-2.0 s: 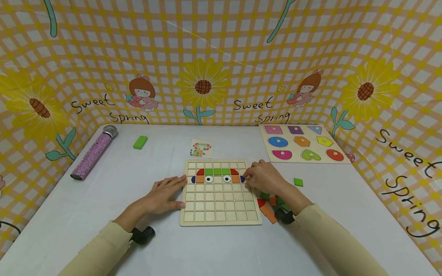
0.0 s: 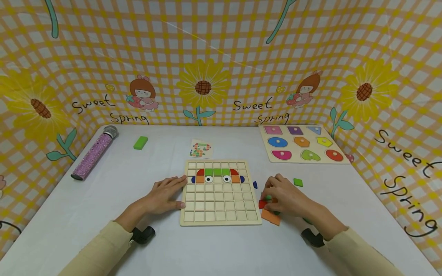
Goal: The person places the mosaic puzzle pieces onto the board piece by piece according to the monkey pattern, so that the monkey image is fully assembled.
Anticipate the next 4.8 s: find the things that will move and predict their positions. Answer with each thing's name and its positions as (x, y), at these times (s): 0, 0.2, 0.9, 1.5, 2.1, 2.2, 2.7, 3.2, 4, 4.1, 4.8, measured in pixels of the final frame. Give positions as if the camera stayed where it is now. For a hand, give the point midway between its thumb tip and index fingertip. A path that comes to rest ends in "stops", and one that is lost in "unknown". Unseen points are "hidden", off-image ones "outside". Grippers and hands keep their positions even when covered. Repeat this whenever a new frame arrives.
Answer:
red quarter-circle tile: (262, 205) (263, 205) (263, 206) (261, 200) (229, 191) (222, 191) (203, 187) stops
right hand: (273, 203) (272, 203) (276, 204) (273, 202) (242, 192) (236, 192) (217, 188) (214, 186) (214, 188) (214, 188) (216, 184)

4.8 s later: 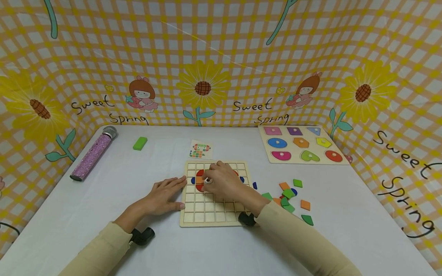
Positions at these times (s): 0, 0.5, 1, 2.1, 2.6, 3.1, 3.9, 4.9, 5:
lime green square tile: (288, 193) (288, 193) (288, 193) (288, 193) (288, 194) (286, 190) (240, 183) (208, 183) (209, 184)
right hand: (216, 184) (239, 182) (270, 183) (299, 192) (297, 193) (295, 190) (252, 183) (221, 183) (221, 184)

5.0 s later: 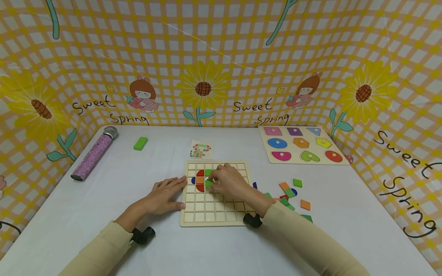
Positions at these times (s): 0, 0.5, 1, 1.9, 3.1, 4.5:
green square tile: (291, 208) (291, 208) (291, 208) (291, 208) (290, 208) (241, 189)
right hand: (221, 184) (221, 187) (221, 187) (261, 180) (301, 209) (253, 189)

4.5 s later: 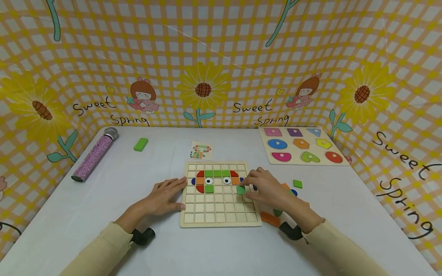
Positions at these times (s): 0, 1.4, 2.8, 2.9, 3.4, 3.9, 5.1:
green square tile: (241, 190) (227, 188) stops
right hand: (253, 190) (238, 187) (240, 188) (243, 186) (274, 187) (293, 197) (294, 198)

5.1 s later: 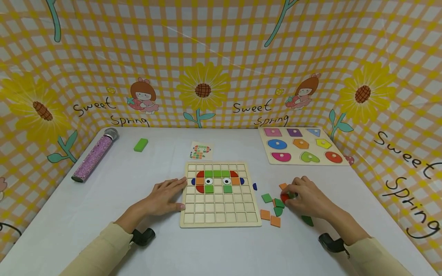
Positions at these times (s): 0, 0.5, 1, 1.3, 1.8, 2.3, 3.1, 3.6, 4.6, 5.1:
red quarter-circle tile: (285, 197) (266, 191) (243, 189) (239, 189) stops
right hand: (294, 198) (275, 192) (253, 190) (248, 189) (247, 188) (246, 189) (248, 183) (265, 180) (298, 191) (294, 200)

